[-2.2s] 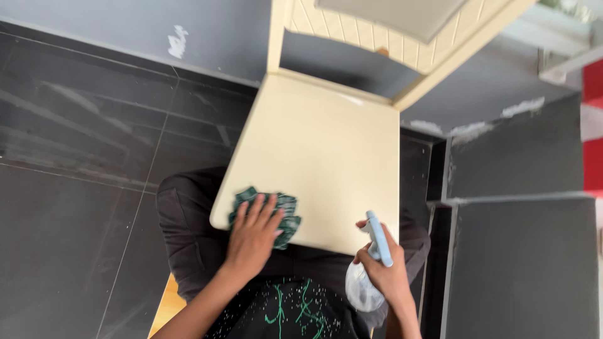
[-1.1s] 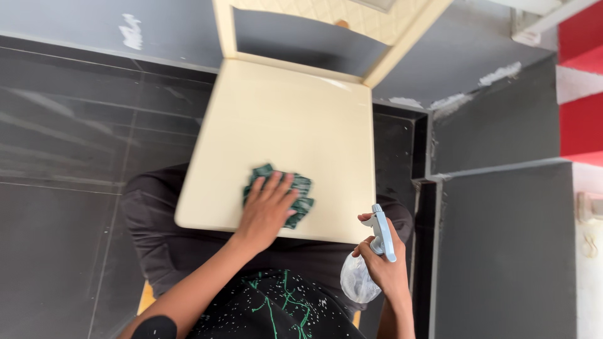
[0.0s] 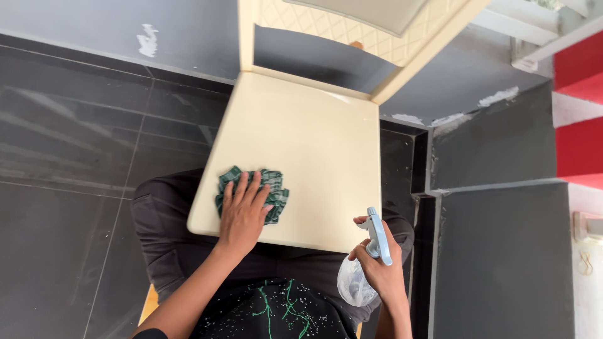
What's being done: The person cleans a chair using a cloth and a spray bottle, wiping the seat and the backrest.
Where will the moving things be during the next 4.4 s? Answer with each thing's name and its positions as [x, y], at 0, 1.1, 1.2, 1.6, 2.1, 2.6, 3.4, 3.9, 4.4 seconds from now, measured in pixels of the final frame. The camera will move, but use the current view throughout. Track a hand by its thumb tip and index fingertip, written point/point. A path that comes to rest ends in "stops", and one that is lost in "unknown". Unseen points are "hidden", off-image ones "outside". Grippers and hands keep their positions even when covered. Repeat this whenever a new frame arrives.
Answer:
green plaid cloth: [253, 195] [237, 175] [238, 192] [313, 190] [332, 209] [240, 183] [241, 176] [251, 151] [255, 200]
clear spray bottle with light blue trigger head: [366, 263] [364, 256] [363, 256] [377, 266] [385, 274] [350, 256] [339, 254] [343, 257] [348, 260]
left hand: [271, 207]/[267, 187] [255, 184]/[251, 166] [255, 202]/[250, 183] [325, 208]/[329, 186] [339, 228]/[347, 210] [256, 196]/[254, 176] [256, 187]/[256, 168] [265, 160]/[266, 143] [270, 212]/[271, 191]
right hand: [360, 250]/[361, 220] [358, 244]/[359, 213] [357, 243]/[357, 214] [373, 252]/[376, 223] [382, 259]/[383, 232] [341, 244]/[338, 217] [329, 240]/[324, 217] [334, 244]/[330, 218] [339, 248]/[336, 221]

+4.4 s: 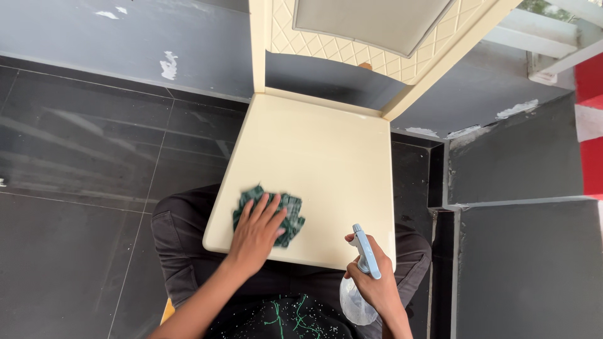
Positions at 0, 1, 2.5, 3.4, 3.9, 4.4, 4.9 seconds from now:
green plaid cloth: [269, 216] [254, 200] [266, 207] [269, 197] [261, 169] [270, 220] [280, 181]
left hand: [283, 228]/[284, 207] [268, 211]/[269, 193] [285, 225]/[281, 201] [285, 211]/[284, 191] [276, 181]/[276, 164] [285, 235]/[285, 214] [294, 194]/[295, 177]

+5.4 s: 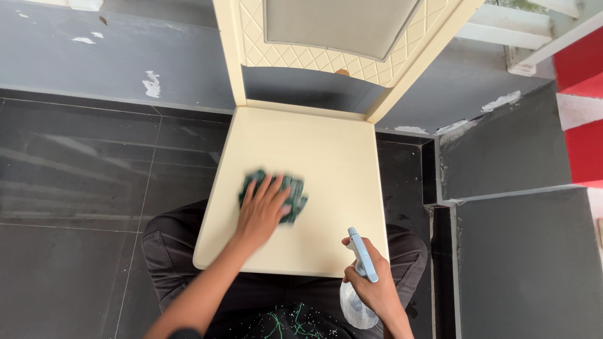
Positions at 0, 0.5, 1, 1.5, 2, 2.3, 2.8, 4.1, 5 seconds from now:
green plaid cloth: [272, 196] [286, 215] [301, 169] [260, 224] [259, 180] [258, 203] [257, 186] [262, 151] [264, 187]
clear spray bottle with light blue trigger head: [360, 282] [361, 283] [365, 287] [351, 283] [350, 285] [349, 279] [355, 283] [329, 174] [322, 182]
left hand: [287, 208]/[287, 189] [302, 230]/[302, 208] [315, 180]/[314, 163] [273, 237]/[275, 216] [275, 192]/[272, 178] [272, 215]/[266, 199] [271, 195]/[265, 180] [273, 159]/[264, 140] [274, 195]/[266, 175]
right hand: [349, 269]/[344, 241] [351, 269]/[345, 242] [356, 273]/[351, 246] [341, 269]/[335, 242] [338, 272]/[333, 243] [338, 266]/[332, 239] [344, 268]/[338, 240] [318, 167]/[306, 140] [307, 172]/[302, 153]

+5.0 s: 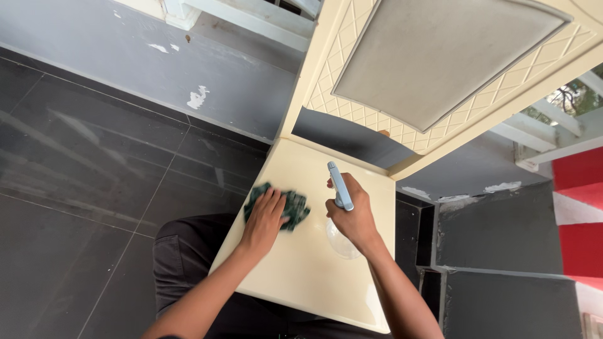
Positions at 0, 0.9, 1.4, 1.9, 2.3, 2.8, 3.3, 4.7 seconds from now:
green plaid cloth: [277, 206] [275, 230] [269, 231] [284, 182] [278, 183] [291, 125] [295, 108] [320, 73]
clear spray bottle with light blue trigger head: [343, 214] [338, 214] [346, 208] [349, 212] [352, 217] [349, 235] [342, 241] [340, 242]
left hand: [285, 217]/[282, 196] [283, 242]/[280, 220] [278, 243]/[275, 220] [291, 191]/[288, 173] [280, 190]/[282, 176] [300, 129]/[302, 124] [296, 117]/[302, 110] [317, 83]/[333, 72]
right hand: [331, 201]/[330, 184] [332, 203]/[333, 179] [341, 199]/[346, 171] [344, 201]/[348, 173] [347, 206]/[349, 178] [344, 223]/[346, 195] [335, 230]/[337, 201] [333, 232]/[335, 203]

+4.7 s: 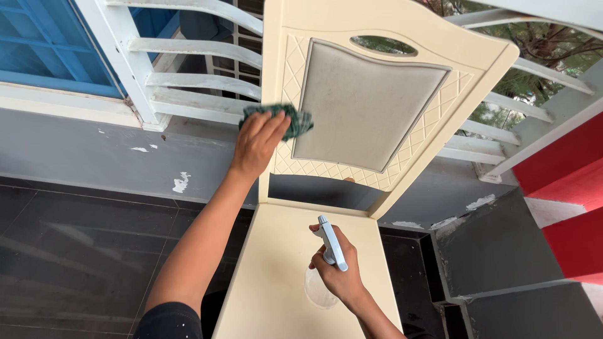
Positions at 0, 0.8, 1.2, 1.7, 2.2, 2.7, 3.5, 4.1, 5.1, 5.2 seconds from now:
green plaid cloth: [277, 121] [275, 148] [278, 103] [278, 98] [277, 103] [276, 106] [281, 39] [278, 65] [272, 99] [276, 56]
clear spray bottle with light blue trigger head: [326, 266] [324, 271] [325, 271] [328, 264] [329, 264] [330, 265] [333, 267] [326, 236] [323, 155] [325, 155]
left hand: [277, 130]/[287, 119] [275, 153]/[286, 144] [278, 116]/[288, 104] [278, 110]/[288, 96] [275, 109]/[288, 97] [277, 112]/[290, 103] [281, 50]/[292, 34] [278, 76]/[287, 61] [274, 103]/[285, 94] [273, 63]/[285, 48]
right hand: [318, 259]/[314, 230] [315, 264]/[309, 235] [315, 263]/[309, 235] [320, 255]/[315, 227] [320, 257]/[315, 228] [321, 258]/[317, 229] [326, 259]/[321, 230] [317, 228]/[317, 198] [315, 143]/[312, 113] [319, 144]/[315, 114]

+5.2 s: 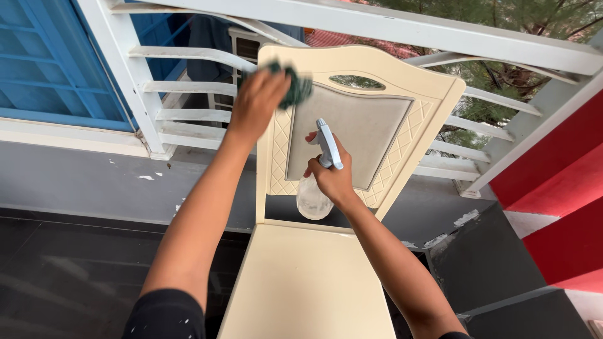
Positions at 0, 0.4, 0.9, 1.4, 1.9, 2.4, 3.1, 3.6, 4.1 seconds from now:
green plaid cloth: [277, 87] [278, 132] [272, 97] [266, 158] [265, 199] [263, 202] [259, 185] [262, 179] [267, 185]
clear spray bottle with light blue trigger head: [320, 174] [325, 187] [325, 190] [318, 202] [311, 222] [310, 225] [303, 235] stops
left hand: [275, 92]/[286, 80] [278, 136]/[291, 130] [272, 101]/[282, 92] [266, 164]/[276, 155] [266, 206]/[272, 199] [262, 207]/[268, 202] [259, 193]/[266, 185] [260, 186]/[267, 178] [266, 189]/[274, 180]
right hand: [315, 164]/[311, 137] [319, 179]/[316, 152] [319, 184]/[315, 156] [313, 195]/[308, 169] [304, 215]/[299, 193] [303, 219]/[299, 195] [295, 228]/[291, 206] [288, 227]/[284, 208] [291, 224]/[287, 208]

